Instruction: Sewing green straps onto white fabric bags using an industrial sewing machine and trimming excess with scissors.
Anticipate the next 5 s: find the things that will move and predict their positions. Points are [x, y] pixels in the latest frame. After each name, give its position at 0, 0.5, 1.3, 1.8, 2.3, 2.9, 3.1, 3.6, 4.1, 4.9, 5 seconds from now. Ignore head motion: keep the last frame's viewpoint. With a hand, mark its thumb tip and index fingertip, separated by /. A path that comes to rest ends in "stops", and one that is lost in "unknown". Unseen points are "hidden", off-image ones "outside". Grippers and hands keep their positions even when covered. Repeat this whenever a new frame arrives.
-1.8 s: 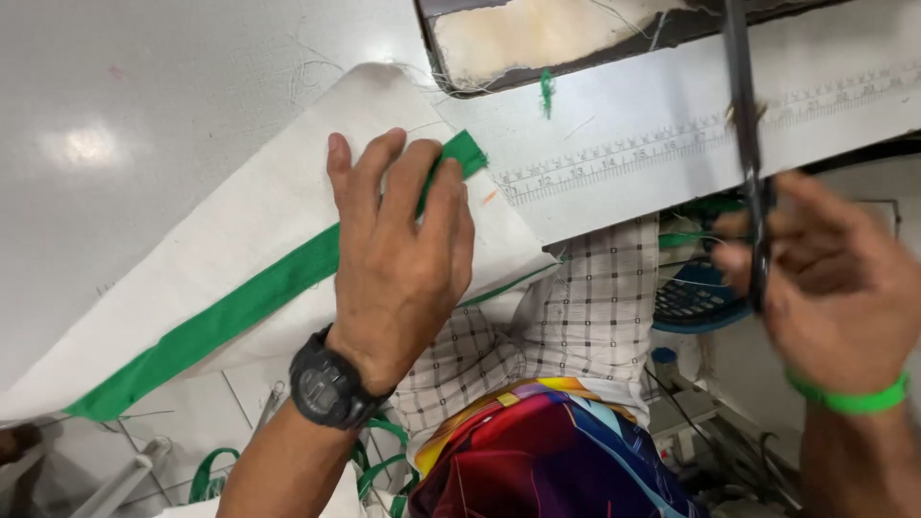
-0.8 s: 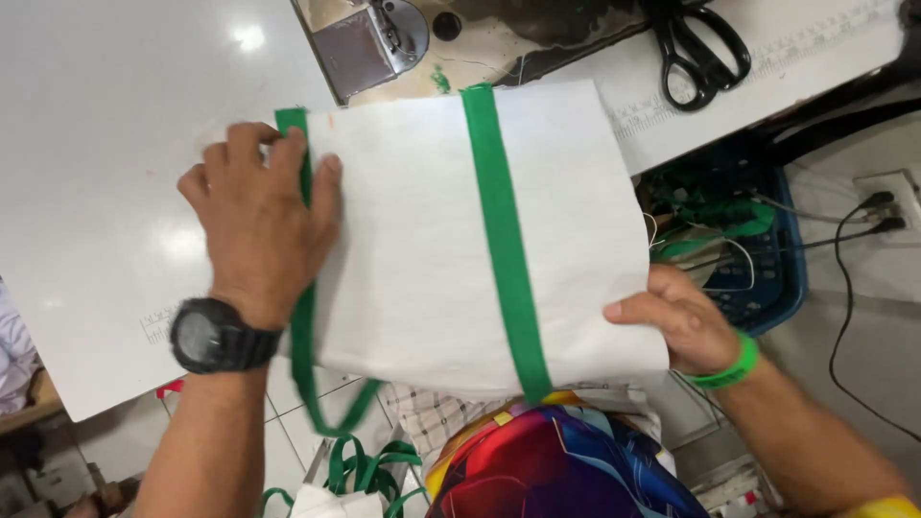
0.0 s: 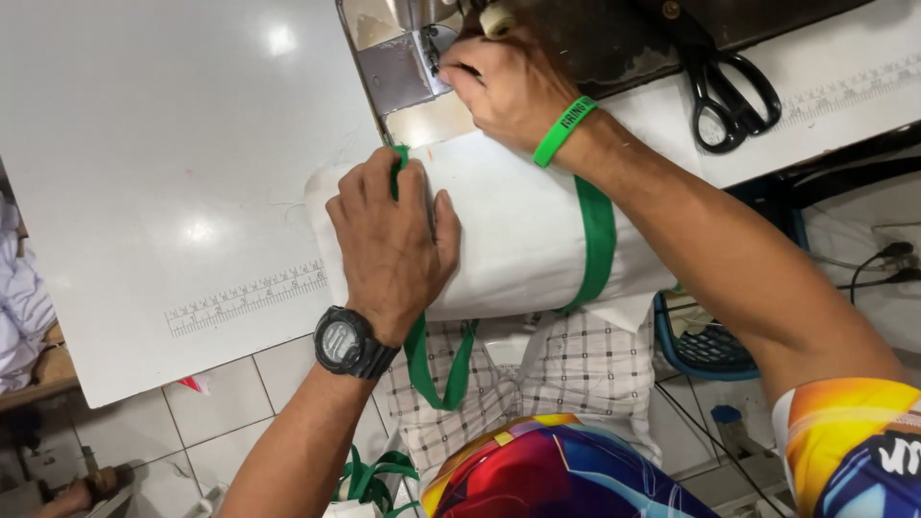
white fabric bag panel: [497, 223] [497, 216] [534, 169] [548, 169] [554, 164] [552, 163] [545, 167] [520, 162] [518, 160] [520, 156] [526, 153]
green strap: [419, 353] [421, 338] [452, 233] [502, 226] [499, 230] [499, 229] [491, 225] [468, 213] [467, 211] stops
left hand: [441, 198]/[415, 176] [446, 185]/[417, 177] [421, 160]/[422, 122] [458, 153]/[449, 110] [466, 153]/[453, 104] [467, 157]/[451, 102] [463, 156]/[445, 100] [443, 141]/[430, 80] [440, 131]/[426, 73] stops

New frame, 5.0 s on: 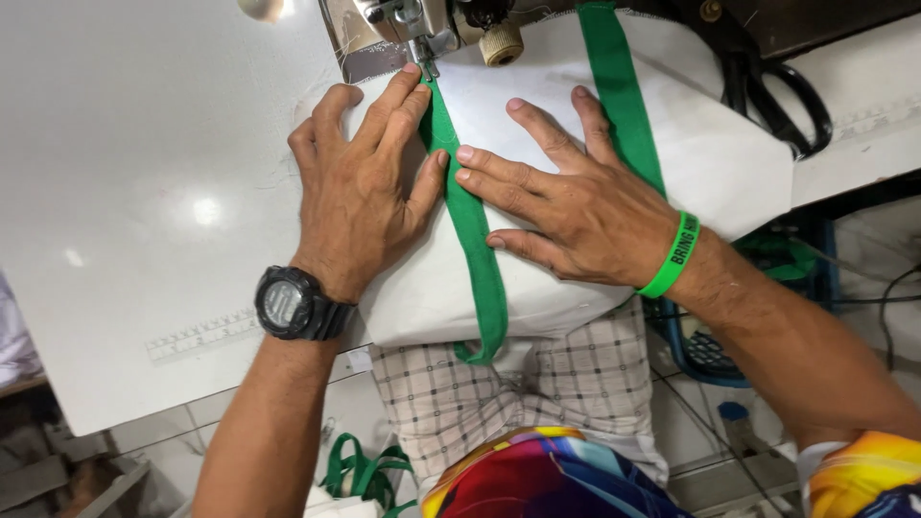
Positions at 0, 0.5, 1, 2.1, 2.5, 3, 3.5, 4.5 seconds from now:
white fabric bag panel: [532, 173] [537, 181] [534, 178] [559, 292] [559, 292] [559, 292] [559, 292] [551, 285]
green strap: [471, 233] [473, 232] [474, 237] [486, 266] [485, 364] [504, 359] [500, 330] [500, 344]
left hand: [438, 153]/[420, 87] [439, 151]/[420, 89] [437, 146]/[420, 81] [480, 386]/[435, 327] [519, 476]/[528, 463] [545, 462]/[538, 452] [556, 472]/[541, 467] [504, 377]/[505, 346]
right hand: [489, 239]/[459, 173] [494, 236]/[465, 171] [491, 233]/[463, 167] [646, 331]/[676, 271] [734, 322]/[710, 297] [649, 393]/[647, 346] [619, 432]/[632, 405] [531, 462]/[530, 455]

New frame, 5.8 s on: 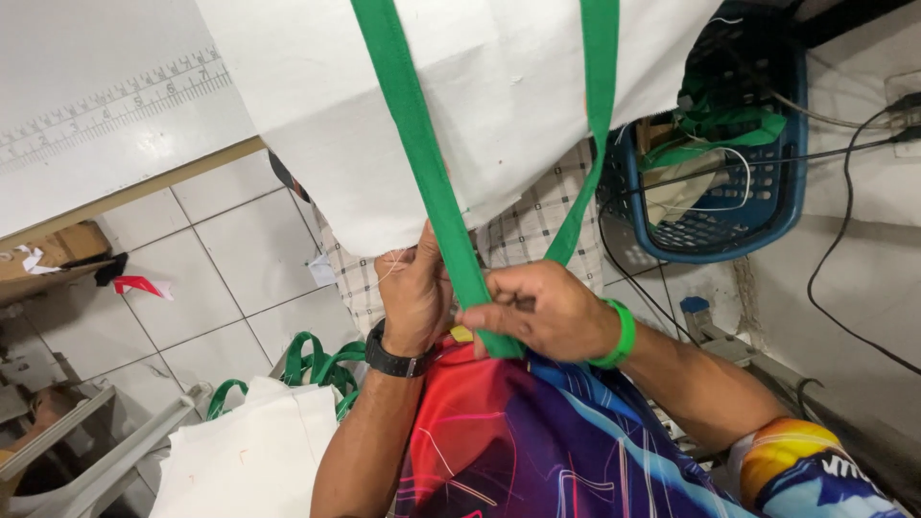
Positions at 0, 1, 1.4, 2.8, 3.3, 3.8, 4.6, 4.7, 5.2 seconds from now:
white fabric bag panel: [468, 101] [467, 105] [458, 102] outside outside outside outside outside outside
green strap: [426, 158] [429, 155] [419, 146] [399, 72] [386, 49] [382, 44] [384, 56] stops
left hand: [430, 225]/[447, 243] [435, 220]/[451, 239] [453, 235]/[461, 246] [376, 2]/outside outside outside outside outside [371, 3]/outside
right hand: [458, 312]/[478, 326] [468, 285]/[481, 307] [467, 293]/[482, 286] [462, 216]/[465, 206] [491, 177]/[490, 169] outside outside outside outside

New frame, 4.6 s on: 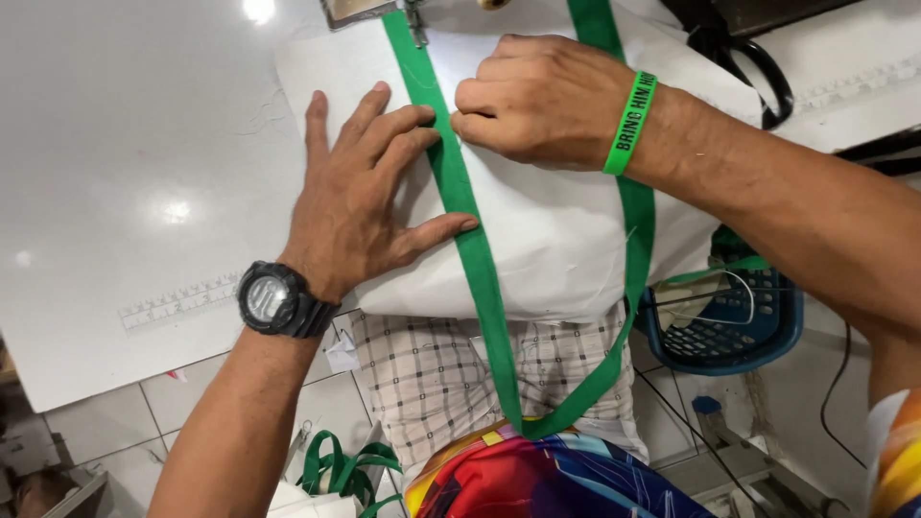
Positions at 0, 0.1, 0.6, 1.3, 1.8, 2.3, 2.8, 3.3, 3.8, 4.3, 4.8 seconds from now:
white fabric bag panel: [525, 187] [523, 192] [524, 178] [523, 186] [522, 181] [525, 203] [513, 188] [527, 139] [524, 171] [520, 139] [526, 129]
green strap: [473, 252] [472, 251] [474, 251] [475, 251] [472, 254] [475, 255] [476, 254] [477, 247] [478, 247] [478, 250] [467, 200]
left hand: [472, 224]/[434, 135] [472, 224]/[434, 135] [475, 226]/[437, 138] [475, 224]/[441, 130] [473, 227]/[437, 137] [474, 226]/[436, 140] [472, 226]/[448, 143] [479, 227]/[439, 136] [478, 224]/[441, 131] [475, 223]/[440, 121] [479, 221]/[425, 78]
right hand: [469, 97]/[487, 117] [470, 103]/[498, 127] [496, 109]/[511, 102] [447, 113]/[474, 120] [482, 117]/[457, 101] [488, 138]/[505, 135] [517, 145]/[530, 137] [482, 203]/[472, 176] [468, 55]/[476, 51] [488, 224]/[479, 177] [484, 254]/[478, 193]

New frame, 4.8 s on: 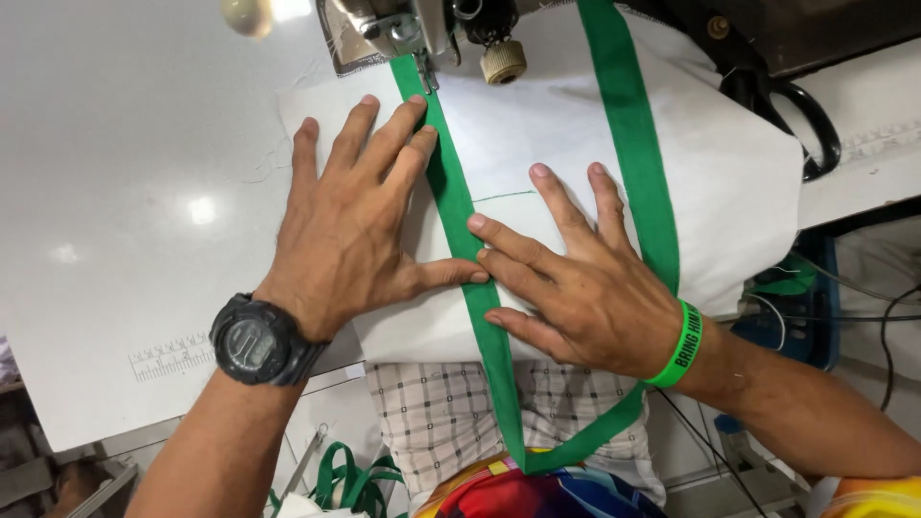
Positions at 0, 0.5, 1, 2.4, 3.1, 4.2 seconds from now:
white fabric bag panel: [532, 187] [529, 178] [526, 175] [559, 265] [552, 257] [525, 176]
green strap: [469, 259] [470, 248] [469, 259] [493, 333] [495, 339] [463, 258]
left hand: [482, 279]/[426, 132] [477, 266]/[425, 120] [463, 235]/[411, 92] [488, 279]/[468, 233] [505, 322]/[464, 227] [490, 321]/[443, 172]
right hand: [485, 317]/[480, 253] [483, 304]/[467, 236] [472, 274]/[471, 215] [521, 433]/[520, 433] [518, 408]/[528, 417] [482, 338]/[482, 297]

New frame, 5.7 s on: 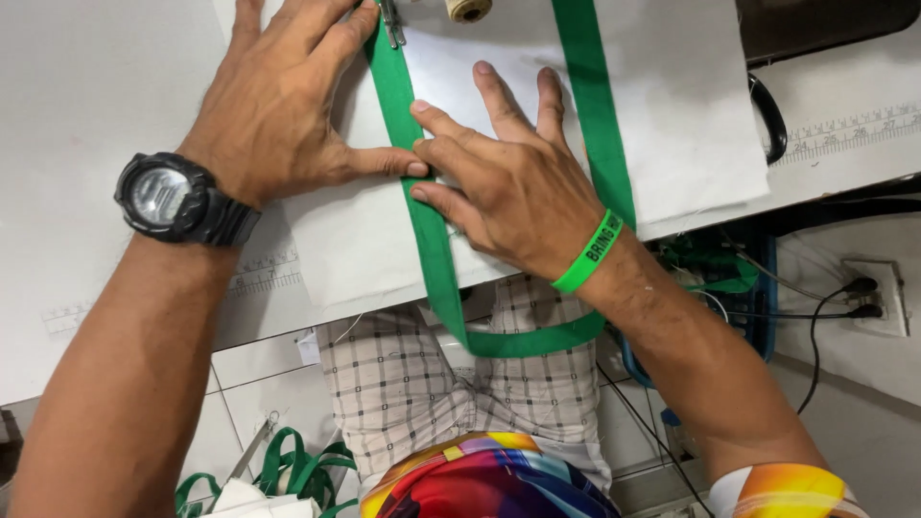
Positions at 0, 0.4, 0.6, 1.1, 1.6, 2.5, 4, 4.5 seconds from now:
white fabric bag panel: [482, 122] [493, 149] [503, 153] [504, 160] [519, 159] [499, 125] [469, 159] [494, 165]
green strap: [424, 209] [434, 238] [434, 247] [438, 260] [448, 256] [411, 219] [407, 256] [415, 245]
left hand: [421, 169]/[376, 1] [425, 171]/[406, 156] [397, 169]/[417, 158] [421, 221]/[425, 197] [407, 243]/[434, 193] [404, 223]/[431, 189] [418, 239]/[423, 196] [415, 237]/[423, 195]
right hand: [416, 191]/[423, 149] [455, 386]/[479, 355] [443, 360]/[454, 321] [463, 388]/[455, 320] [475, 392]/[461, 309] [569, 36]/outside [462, 195]/[441, 199] unknown

